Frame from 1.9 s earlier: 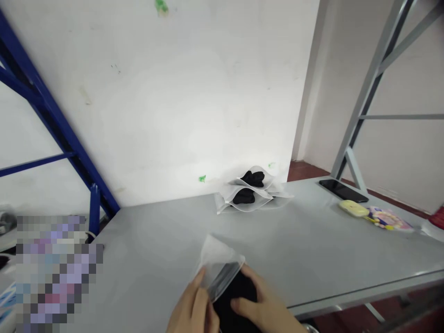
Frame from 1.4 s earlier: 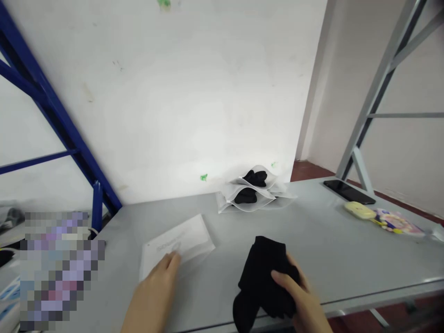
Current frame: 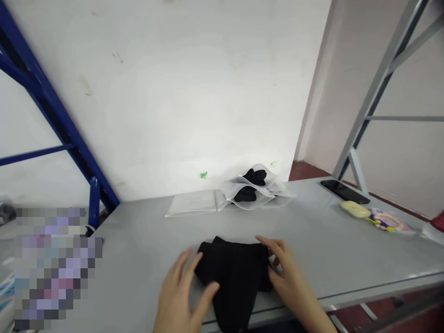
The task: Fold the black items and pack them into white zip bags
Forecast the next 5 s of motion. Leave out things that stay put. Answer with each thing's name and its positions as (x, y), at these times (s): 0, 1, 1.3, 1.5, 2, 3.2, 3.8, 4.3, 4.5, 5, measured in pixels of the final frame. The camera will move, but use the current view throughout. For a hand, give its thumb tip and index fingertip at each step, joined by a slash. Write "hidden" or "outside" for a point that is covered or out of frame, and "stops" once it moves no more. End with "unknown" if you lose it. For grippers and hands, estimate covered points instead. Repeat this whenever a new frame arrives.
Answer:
black fabric balaclava: (234, 273) (226, 262) (232, 278) (237, 283) (233, 264) (239, 275) stops
black fabric balaclava: (245, 194) (245, 194) (245, 194) (245, 194) (245, 194) (236, 202) (218, 218) (228, 229) (224, 225) (223, 232)
white zip bag: (234, 193) (234, 193) (234, 193) (234, 193) (234, 193) (196, 195) (195, 200) stops
left hand: (213, 283)/(202, 252) (221, 269)/(222, 262) (185, 301)/(194, 289) (175, 268)/(184, 251) (204, 248)/(206, 230) (182, 189)/(179, 190) (221, 224)/(216, 203) (227, 242)/(223, 214) (217, 217)/(216, 212) (185, 226)/(185, 219)
right hand: (267, 265)/(255, 239) (281, 254)/(277, 242) (309, 299)/(297, 294) (295, 269)/(278, 258) (254, 232)/(250, 222) (241, 211)/(241, 205) (224, 218)/(223, 199) (246, 229)/(231, 211) (237, 219)/(229, 203) (260, 228)/(249, 217)

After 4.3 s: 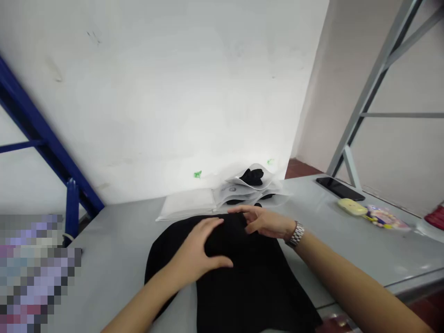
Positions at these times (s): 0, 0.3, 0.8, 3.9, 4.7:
black fabric balaclava: (226, 236) (222, 231) (220, 239) (244, 304) (237, 276)
left hand: (225, 252)/(220, 218) (213, 223)/(212, 217) (177, 234)/(178, 225) (137, 252)/(143, 255) (215, 276)/(213, 245)
right hand: (246, 236)/(229, 215) (236, 225)/(226, 207) (261, 233)/(248, 221) (353, 197)/(344, 193) (264, 185)/(255, 179)

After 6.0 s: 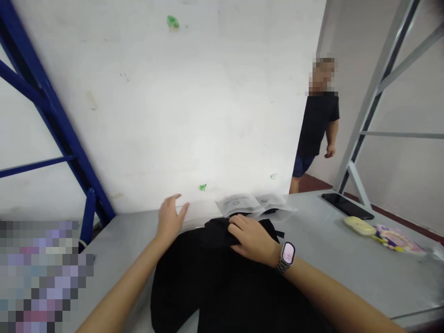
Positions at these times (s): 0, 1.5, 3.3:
black fabric balaclava: (222, 231) (219, 251) (222, 242)
left hand: (188, 205)/(184, 197) (194, 246)/(197, 233) (178, 212)/(177, 210)
right hand: (230, 244)/(228, 235) (251, 250)/(244, 238) (268, 206)/(270, 203)

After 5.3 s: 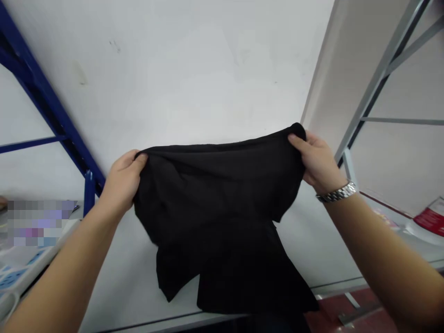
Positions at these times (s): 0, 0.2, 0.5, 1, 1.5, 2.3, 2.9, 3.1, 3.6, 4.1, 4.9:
black fabric balaclava: (219, 183) (225, 231) (227, 251) (243, 288) stops
black fabric balaclava: (237, 195) (237, 195) (237, 195) (237, 195) (233, 188) (229, 208) (215, 207) (207, 204) (227, 217) (217, 189) (226, 228)
white zip bag: (235, 183) (235, 183) (235, 183) (235, 183) (235, 183) (202, 186) (195, 192) stops
right hand: (286, 137)/(287, 139) (271, 181)/(271, 181) (263, 214)/(261, 197) (248, 203)/(240, 201) (239, 187)/(237, 188) (243, 217)/(235, 217) (235, 206)/(228, 204) (237, 193)/(227, 198) (232, 204)/(232, 206) (259, 177)/(261, 181) (253, 217)/(257, 218)

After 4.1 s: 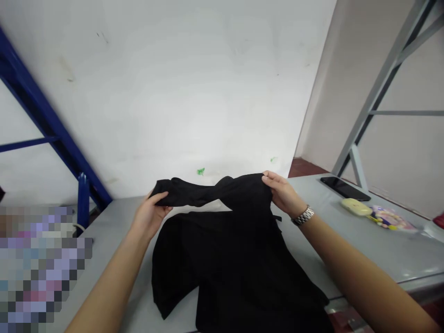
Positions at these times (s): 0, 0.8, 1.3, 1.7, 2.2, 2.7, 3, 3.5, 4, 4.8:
black fabric balaclava: (215, 192) (226, 235) (228, 235) (223, 234) hidden (233, 276) (234, 262) stops
black fabric balaclava: (270, 192) (270, 192) (270, 192) (270, 192) (270, 192) (270, 192) (270, 192) (270, 186) (233, 222) (220, 221)
white zip bag: (271, 186) (271, 186) (271, 186) (271, 186) (271, 186) (271, 186) (271, 186) (271, 186) (213, 213) (187, 191)
left hand: (169, 194)/(170, 189) (191, 215)/(187, 209) (191, 218)/(194, 211) (183, 197)/(183, 206) (134, 176)/(142, 183) (179, 218)/(174, 220) (182, 215)/(181, 209) (212, 246)/(215, 226) (204, 219)/(210, 227) (206, 236)/(209, 209)
right hand: (262, 178)/(264, 182) (256, 221)/(260, 221) (254, 201)/(252, 200) (263, 210)/(247, 196) (315, 159)/(310, 167) (264, 212)/(262, 204) (273, 199)/(268, 200) (269, 186)/(266, 184) (239, 222)/(231, 229) (232, 220)/(227, 217)

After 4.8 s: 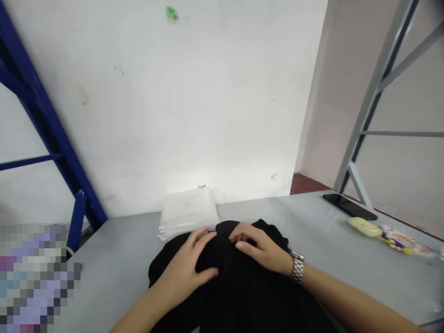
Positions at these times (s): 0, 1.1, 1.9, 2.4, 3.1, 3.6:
black fabric balaclava: (224, 245) (213, 255) (227, 236) (225, 256) (210, 268) (223, 276)
left hand: (208, 261)/(211, 230) (177, 250)/(180, 238) (207, 250)/(204, 241) (182, 230)/(177, 232) (168, 229)/(162, 235) unknown
right hand: (236, 243)/(231, 239) (245, 233)/(242, 231) (248, 224)/(246, 213) (255, 209)/(252, 217) (258, 232)/(247, 227) (303, 198)/(299, 210)

